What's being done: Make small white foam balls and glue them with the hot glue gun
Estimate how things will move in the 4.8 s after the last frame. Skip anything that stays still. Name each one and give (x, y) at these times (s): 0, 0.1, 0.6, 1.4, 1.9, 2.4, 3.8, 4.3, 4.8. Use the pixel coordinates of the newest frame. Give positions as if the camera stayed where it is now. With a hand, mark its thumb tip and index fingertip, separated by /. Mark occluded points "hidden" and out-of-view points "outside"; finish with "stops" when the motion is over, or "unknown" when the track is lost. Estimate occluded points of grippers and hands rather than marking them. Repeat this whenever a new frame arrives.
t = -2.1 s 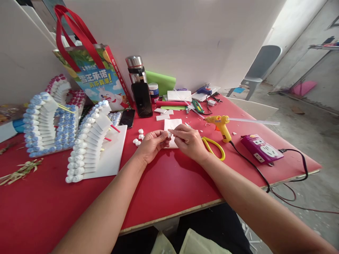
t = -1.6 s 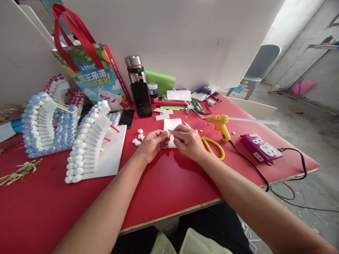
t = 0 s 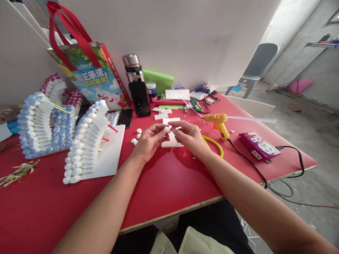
small white foam ball: (167, 130) (167, 130) (168, 131) (163, 129) (162, 127) (159, 127) (162, 130) stops
scissors with red and yellow handles: (206, 140) (206, 140) (206, 140) (206, 140) (197, 139) (199, 135) (178, 137) stops
left hand: (167, 131)/(168, 127) (168, 131)/(168, 127) (170, 132)/(169, 129) (163, 126)/(162, 132) (159, 128)/(161, 124) (158, 128)/(159, 124) (161, 129)/(161, 126) stops
right hand: (174, 131)/(169, 125) (171, 131)/(170, 128) (172, 131)/(172, 133) (176, 129)/(174, 133) (202, 146)/(205, 143) (205, 145)/(201, 136) (171, 147)/(177, 136) (173, 145)/(177, 136) (173, 144)/(177, 136)

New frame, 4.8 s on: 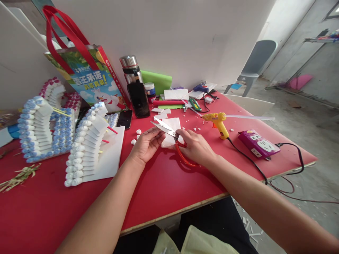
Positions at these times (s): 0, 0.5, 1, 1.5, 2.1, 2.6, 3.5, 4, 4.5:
scissors with red and yellow handles: (177, 138) (177, 137) (178, 138) (184, 130) (184, 131) (184, 130) (179, 136) stops
right hand: (173, 145)/(177, 136) (173, 146)/(177, 135) (172, 146)/(177, 135) (177, 137)/(183, 130) (177, 137)/(183, 130) (177, 139)/(182, 128) (172, 146)/(177, 133) stops

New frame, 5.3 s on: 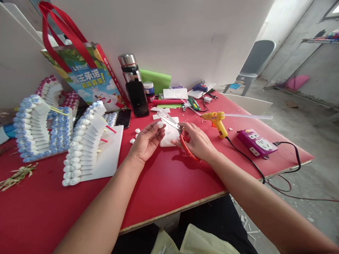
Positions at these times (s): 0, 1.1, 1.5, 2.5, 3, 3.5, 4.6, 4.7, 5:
left hand: (159, 126)/(160, 123) (160, 127)/(160, 126) (159, 127)/(159, 124) (160, 128)/(160, 129) stops

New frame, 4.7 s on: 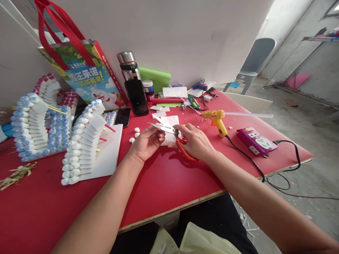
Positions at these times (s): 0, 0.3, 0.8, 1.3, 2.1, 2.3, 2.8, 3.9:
scissors with red and yellow handles: (177, 135) (177, 135) (176, 136) (180, 131) (176, 135) (177, 135) (184, 128) (200, 133)
right hand: (172, 143)/(174, 130) (172, 143)/(175, 131) (171, 143)/(175, 134) (174, 139)/(179, 128) (173, 143)/(175, 133) (172, 143)/(175, 133) (176, 135)/(181, 127) (198, 120)/(192, 131)

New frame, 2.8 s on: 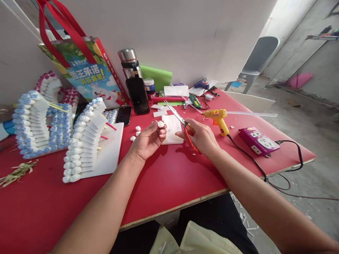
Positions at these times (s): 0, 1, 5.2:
scissors with red and yellow handles: (185, 127) (202, 132) (206, 136)
right hand: (177, 133)/(183, 126) (200, 119)/(194, 130) (212, 117)/(213, 122)

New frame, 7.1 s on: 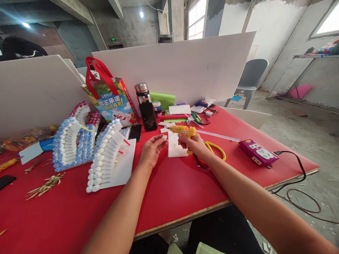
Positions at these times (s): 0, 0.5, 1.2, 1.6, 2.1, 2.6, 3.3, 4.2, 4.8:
yellow hot glue gun: (185, 132) (181, 135) (182, 135) (183, 135) (182, 135) (182, 134) (182, 135) (209, 123) (216, 127)
right hand: (179, 135)/(181, 144) (176, 139)/(181, 149) (176, 139)/(183, 149) (177, 138)/(182, 148) (176, 139)/(182, 149) (176, 138)/(184, 150) (177, 139)/(184, 151) (202, 126)/(209, 133) (210, 129)/(217, 137)

